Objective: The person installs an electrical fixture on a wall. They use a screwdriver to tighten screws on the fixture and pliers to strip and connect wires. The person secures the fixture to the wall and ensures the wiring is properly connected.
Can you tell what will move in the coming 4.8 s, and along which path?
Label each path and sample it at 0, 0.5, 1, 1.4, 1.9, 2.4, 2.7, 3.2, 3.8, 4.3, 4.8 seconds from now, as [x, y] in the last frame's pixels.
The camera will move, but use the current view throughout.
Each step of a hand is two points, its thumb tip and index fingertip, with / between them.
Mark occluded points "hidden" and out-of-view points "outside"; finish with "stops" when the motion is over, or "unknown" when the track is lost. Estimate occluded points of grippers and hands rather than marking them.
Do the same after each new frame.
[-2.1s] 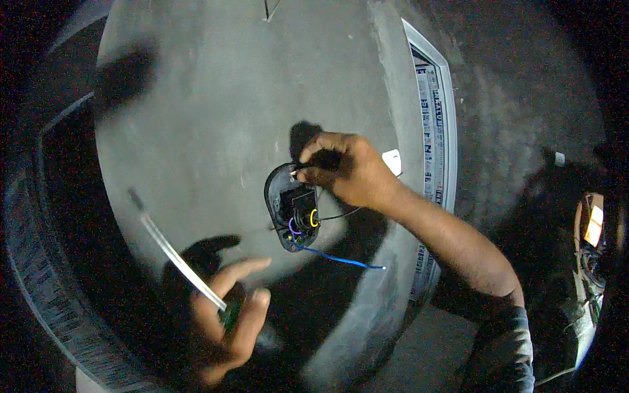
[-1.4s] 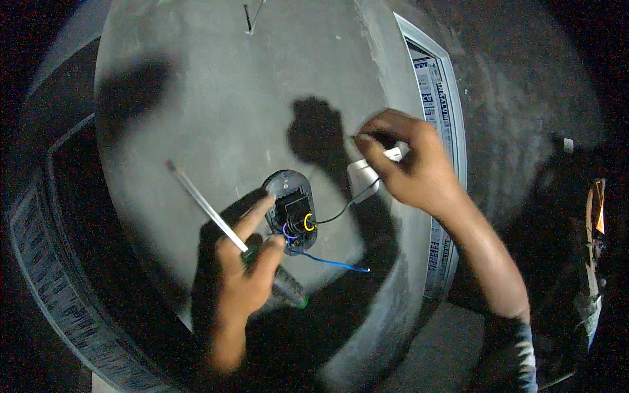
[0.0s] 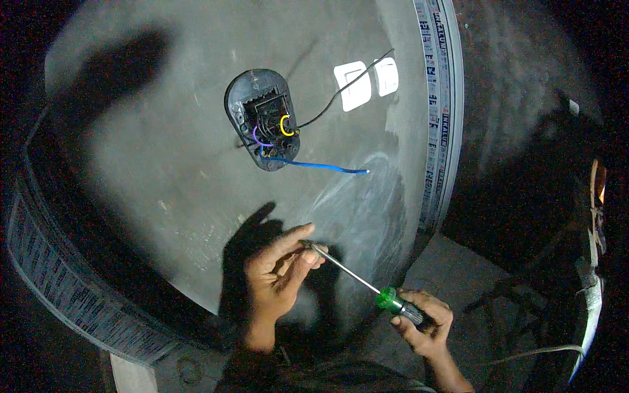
green and black handled screwdriver: [374, 289] [374, 280] [372, 279] [351, 173] [333, 133] [338, 141] [340, 146] [336, 146] [336, 102] [355, 102] [350, 110]
small metal screw: [306, 243] [308, 240] [302, 243] [270, 116] [275, 100] [273, 103] [276, 107] [283, 104] [274, 85] hidden hidden
left hand: [309, 254]/[312, 235] [304, 243]/[313, 231] [295, 247]/[313, 236] [254, 124]/[262, 111] [256, 109]/[274, 93] [267, 107]/[268, 94] [267, 110]/[272, 100] [270, 111]/[270, 92] [360, 164]/[370, 138] [398, 134]/[391, 111] [366, 111]/[380, 99]
right hand: [393, 321]/[400, 298] [394, 309]/[399, 288] [402, 309]/[401, 286] [398, 240]/[406, 200] [370, 185]/[369, 145] [372, 193]/[370, 151] [375, 199]/[372, 158] [366, 198]/[364, 158] [389, 136]/[382, 109] [387, 132]/[377, 94] [380, 135]/[364, 100]

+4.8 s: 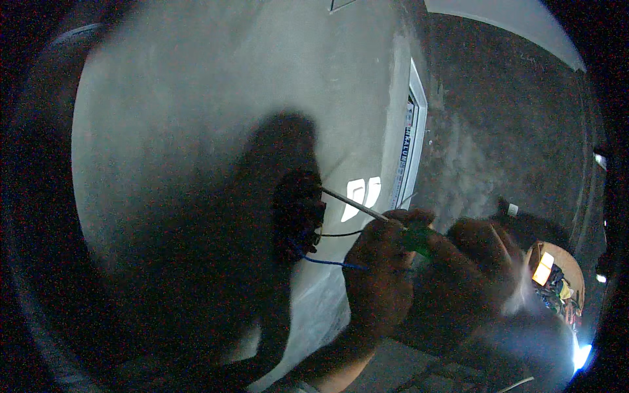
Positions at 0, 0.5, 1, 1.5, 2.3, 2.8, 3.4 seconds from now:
green and black handled screwdriver: [397, 226] [401, 220] [403, 215] [397, 219] [397, 220] [402, 214] [405, 219]
left hand: [409, 230]/[418, 217] [403, 222]/[405, 214] [393, 215]/[395, 205] [395, 210]/[394, 206] [378, 211]/[377, 199] [377, 277]/[368, 244] outside/[353, 392]
right hand: [438, 264]/[439, 228] [455, 256]/[452, 225] [454, 260]/[451, 228] [444, 248]/[443, 233] [438, 238]/[441, 234] [445, 241]/[447, 211] [428, 239]/[431, 212]

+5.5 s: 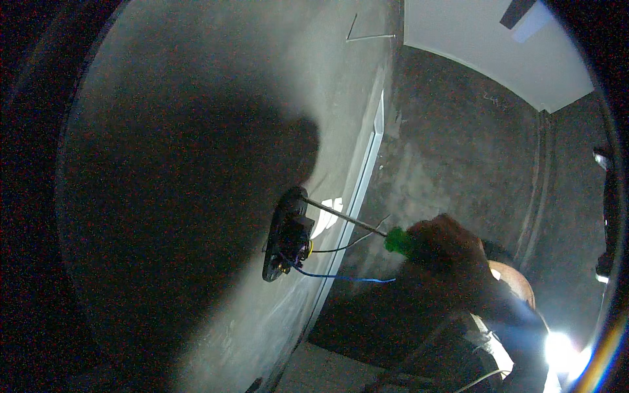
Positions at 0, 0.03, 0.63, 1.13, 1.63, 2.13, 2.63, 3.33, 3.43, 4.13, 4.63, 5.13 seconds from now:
green and black handled screwdriver: [379, 233] [379, 231] [379, 236] [433, 267] [324, 345] [314, 358] [309, 364] [308, 368] [308, 365] [213, 336] [207, 328] [214, 327]
small metal screw: [300, 197] [299, 197] [297, 199] [279, 194] stops
blue wire: [336, 276] [336, 276] [336, 276] [336, 276] [323, 273] [294, 235] [291, 215] [305, 201] stops
left hand: outside outside outside [257, 381]/[263, 367] [241, 263]/[268, 198] [229, 250]/[240, 222] [234, 231]/[240, 219] [237, 260]/[247, 251] [240, 271]/[249, 265] [218, 382]/[202, 359] [213, 391]/[195, 367] [216, 392]/[200, 369]
right hand: [418, 263]/[416, 235] [419, 259]/[416, 231] [403, 265]/[404, 247] [448, 304]/[449, 290] [334, 360]/[336, 357] [325, 371]/[327, 371] [318, 374]/[319, 380] [320, 378]/[318, 382] [322, 376]/[320, 376] [220, 377]/[212, 359] [214, 369]/[211, 356] [223, 368]/[218, 355]

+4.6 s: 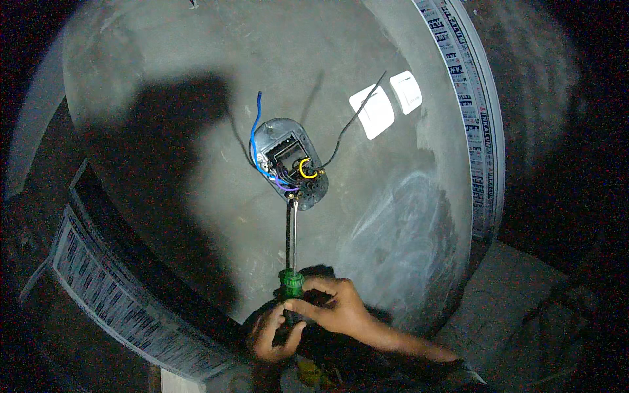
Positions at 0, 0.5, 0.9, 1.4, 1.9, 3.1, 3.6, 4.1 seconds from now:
green and black handled screwdriver: [294, 268] [298, 266] [297, 271] [289, 271] [283, 272] stops
left hand: [303, 324]/[283, 303] [304, 324]/[285, 305] [303, 328]/[284, 309] [292, 325]/[273, 311] [266, 324]/[255, 310] [251, 327]/[257, 321] [256, 323]/[261, 314] [262, 320]/[254, 313]
right hand: [291, 305]/[295, 293] [292, 304]/[297, 293] [292, 310]/[294, 298] [276, 303]/[291, 295] [283, 308]/[278, 293] [271, 302]/[272, 288] stops

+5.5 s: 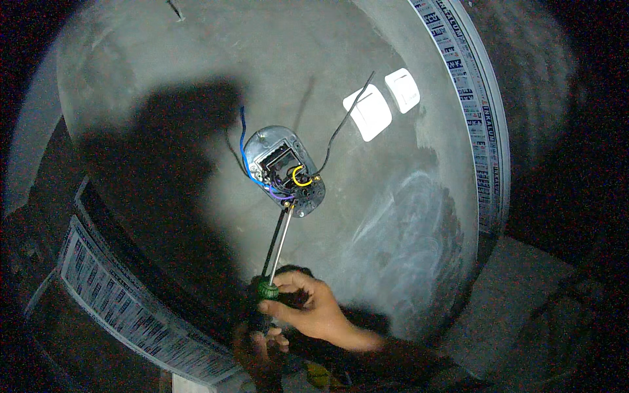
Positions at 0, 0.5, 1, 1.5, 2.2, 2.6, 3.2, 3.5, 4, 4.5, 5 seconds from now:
green and black handled screwdriver: [271, 278] [272, 277] [269, 279] [267, 283] [353, 279] [381, 210] [368, 157] [369, 156] [368, 152] [365, 154] [357, 147]
left hand: [259, 332]/[257, 323] [259, 328]/[254, 320] [280, 331]/[262, 320] [263, 337]/[253, 321] [318, 323]/[311, 305] [339, 204]/[342, 192] [327, 188]/[326, 171] [325, 188]/[326, 172] [326, 189]/[328, 173] [329, 200]/[329, 182] [329, 202]/[331, 187]
right hand: [265, 305]/[267, 292] [265, 301]/[274, 291] [268, 310]/[267, 292] [261, 311]/[268, 298] [358, 308]/[360, 288] [425, 213]/[422, 192] [413, 128]/[413, 110] [413, 126]/[414, 108] [411, 120]/[412, 102] [403, 110]/[398, 92] [394, 93]/[386, 84]

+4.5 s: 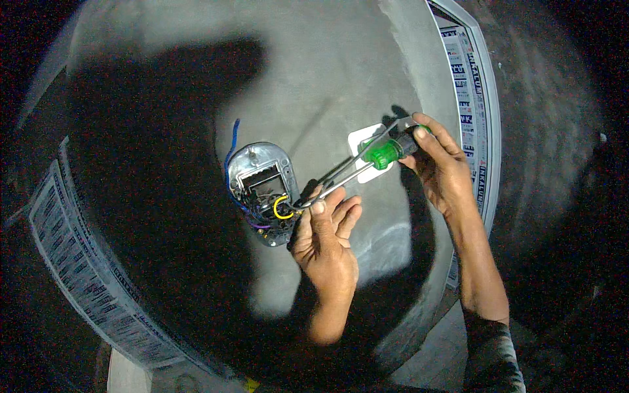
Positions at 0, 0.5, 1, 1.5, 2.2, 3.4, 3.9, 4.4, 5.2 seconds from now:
green and black handled screwdriver: [367, 167] [362, 156] [369, 150] [375, 147] [368, 151] [361, 138] [358, 137] stops
left hand: [316, 204]/[321, 187] [317, 205]/[322, 191] [322, 193]/[325, 175] [327, 179]/[328, 159] [298, 193]/[316, 161] [310, 174]/[314, 156] [334, 143]/[344, 139] [328, 144]/[341, 137] [324, 147]/[331, 138]
right hand: [416, 134]/[414, 117] [412, 114]/[405, 105] [419, 117]/[407, 107] [433, 117]/[421, 107] [434, 118]/[421, 104] [418, 94]/[405, 84] [411, 98]/[399, 86] [414, 93]/[400, 84] [417, 85]/[402, 74]

